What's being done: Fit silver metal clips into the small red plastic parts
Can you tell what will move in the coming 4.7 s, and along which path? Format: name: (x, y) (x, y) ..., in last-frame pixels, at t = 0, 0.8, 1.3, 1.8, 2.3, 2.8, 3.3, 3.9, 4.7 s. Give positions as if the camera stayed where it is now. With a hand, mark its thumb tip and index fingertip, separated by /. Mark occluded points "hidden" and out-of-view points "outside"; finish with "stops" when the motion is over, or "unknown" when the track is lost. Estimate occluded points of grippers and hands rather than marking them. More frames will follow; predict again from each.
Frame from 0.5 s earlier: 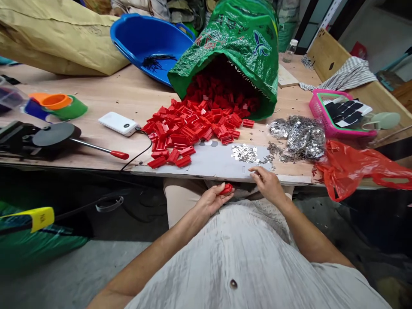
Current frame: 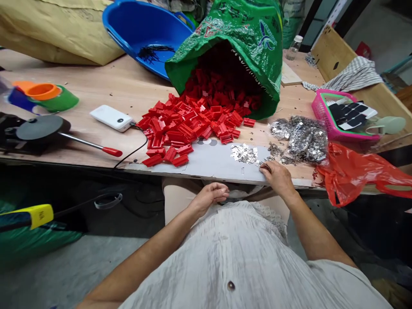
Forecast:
small red plastic part: (180, 160) (193, 165) (218, 176) (225, 182) (226, 181) (228, 188) (226, 187) (219, 182) (222, 176)
small yellow-handled pick tool: (265, 166) (266, 167) (241, 173) (239, 179) (244, 174) (242, 179) (243, 179) (242, 178) (239, 177)
left hand: (227, 190)/(226, 188) (198, 169)/(198, 166) (224, 182)/(218, 163) (231, 186)/(230, 169) (232, 185)/(231, 171) (234, 190)/(233, 186) (229, 195)/(223, 184) (223, 189)/(216, 172) (224, 181)/(224, 162)
right hand: (262, 169)/(262, 169) (261, 168)/(260, 167) (236, 176)/(233, 176) (233, 181)/(230, 184) (234, 179)/(237, 178) (233, 185)/(237, 182) (236, 185)/(236, 181) (248, 162)/(246, 163) (233, 177)/(234, 181)

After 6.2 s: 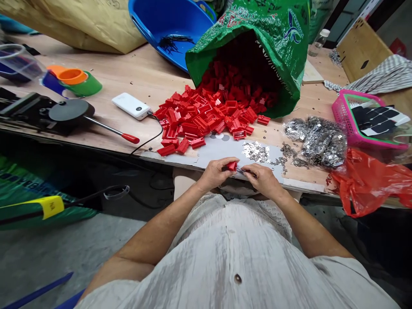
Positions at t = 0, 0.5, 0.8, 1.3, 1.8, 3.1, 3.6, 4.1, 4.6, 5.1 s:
small red plastic part: (231, 167) (231, 166) (232, 166) (234, 176) (233, 177) (234, 183) hidden hidden hidden hidden
small red plastic part: (198, 142) (198, 142) (198, 142) (198, 142) (198, 142) (198, 142) (198, 142) (197, 142) (221, 159) (226, 167)
small yellow-handled pick tool: (247, 171) (241, 171) (241, 171) hidden hidden (289, 165) (279, 163) (282, 163) (262, 167) (256, 170)
left hand: (235, 173)/(239, 161) (235, 172)/(239, 164) (236, 173)/(238, 165) (232, 170)/(228, 175) (231, 169)/(233, 173) (233, 183)/(233, 178) (231, 184)/(230, 184) (197, 148)/(195, 140) (217, 159)/(219, 149) (226, 167)/(227, 155)
right hand: (245, 173)/(240, 171) (244, 173)/(239, 173) (242, 172)/(238, 172) (242, 181)/(234, 169) (240, 181)/(234, 171) (284, 167)/(281, 164) (277, 162)/(276, 162) (278, 163)/(278, 162) (258, 168)/(257, 169) (251, 172)/(249, 172)

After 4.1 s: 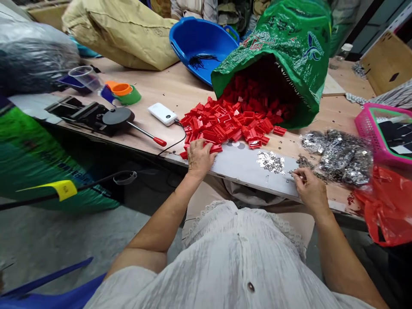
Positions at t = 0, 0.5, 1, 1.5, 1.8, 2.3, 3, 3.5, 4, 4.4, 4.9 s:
small red plastic part: (215, 149) (237, 166) (243, 174) (247, 181) (247, 183) (249, 186) (250, 195) (242, 183) (239, 179) (244, 179) (247, 180)
small yellow-handled pick tool: (298, 175) (277, 177) (272, 180) (264, 183) (264, 184) (270, 180) (266, 191) (266, 185) (265, 179) stops
left hand: (215, 154)/(213, 146) (235, 166)/(236, 156) (243, 174)/(244, 163) (254, 189)/(251, 177) (255, 190)/(250, 178) (257, 194)/(253, 183) (255, 204)/(252, 191) (246, 189)/(239, 177) (245, 185)/(239, 174) (252, 186)/(246, 174) (253, 185)/(251, 175)
right hand: (294, 175)/(294, 174) (273, 178)/(272, 178) (267, 181)/(264, 181) (259, 183)/(255, 183) (257, 183)/(251, 184) (257, 184)/(261, 183) (257, 198)/(255, 188) (264, 161)/(261, 161) (259, 160)/(258, 158) (252, 174)/(254, 176) (255, 176)/(256, 178)

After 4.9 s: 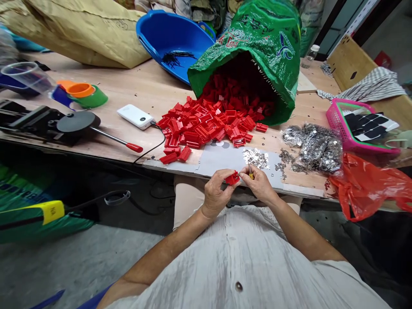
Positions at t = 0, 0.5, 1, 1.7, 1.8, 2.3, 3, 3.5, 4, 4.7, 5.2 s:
small red plastic part: (232, 179) (236, 181) (236, 179) (234, 176) (234, 176) (234, 173) (236, 173) (235, 173) (238, 178) (241, 185) (239, 188)
left hand: (239, 183)/(236, 174) (240, 184)/(243, 175) (241, 183)/(240, 173) (240, 181)/(234, 169) (241, 182)/(235, 170) (239, 180)/(239, 171) (238, 179)/(242, 172) (240, 179)/(241, 172) (238, 175)/(234, 179) (239, 178)/(238, 184) (236, 190)/(236, 188)
right hand: (241, 174)/(242, 176) (243, 176)/(245, 178) (243, 177)/(246, 177) (243, 176)/(247, 179) (243, 176)/(248, 179) (250, 175)/(245, 173) (248, 180)/(244, 179) (245, 181)/(241, 180) (247, 185)/(240, 174) (248, 185)/(239, 181) (282, 172)/(281, 170)

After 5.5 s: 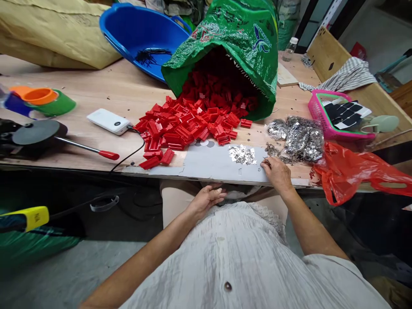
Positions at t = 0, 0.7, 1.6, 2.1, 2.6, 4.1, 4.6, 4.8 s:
small red plastic part: (150, 162) (144, 168) (209, 181) (211, 184) (215, 184) stops
small yellow-handled pick tool: hidden hidden (228, 175) (230, 179) (239, 173) hidden hidden hidden
left hand: (223, 190)/(222, 187) (152, 168)/(146, 165) (213, 183)/(212, 169) (217, 185)/(214, 176) (220, 188)/(217, 181) (220, 193)/(213, 182) (219, 190)/(212, 180) (218, 189)/(212, 180)
right hand: (263, 164)/(263, 165) (262, 165)/(262, 163) (223, 177)/(222, 177) (224, 178)/(219, 180) (228, 179)/(229, 178) (250, 163)/(247, 165) stops

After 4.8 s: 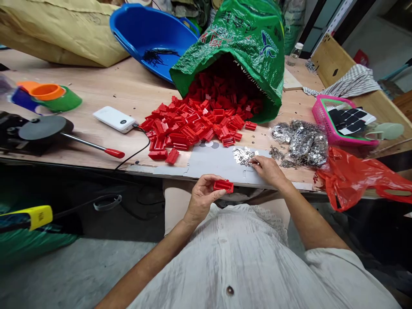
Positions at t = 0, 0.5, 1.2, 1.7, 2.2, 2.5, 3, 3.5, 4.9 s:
small red plastic part: (223, 186) (225, 186) (225, 184) (228, 185) (227, 184) (229, 185) (221, 174) (222, 173) (222, 178)
small yellow-handled pick tool: hidden hidden (256, 173) (247, 182) (248, 180) (246, 182) (240, 177) (236, 177) hidden
left hand: (225, 191)/(218, 181) (226, 191)/(219, 181) (230, 191)/(224, 177) (233, 195)/(232, 179) (228, 191)/(226, 173) (232, 194)/(230, 175) (224, 181)/(227, 171) (224, 180)/(229, 172) (222, 177)/(218, 181)
right hand: (254, 165)/(250, 165) (257, 167)/(254, 167) (246, 177)/(249, 175) (234, 189)/(239, 186) (237, 184)/(240, 184) (233, 189)/(239, 185) (238, 180)/(233, 175) (236, 180)/(231, 179) (233, 184)/(225, 173)

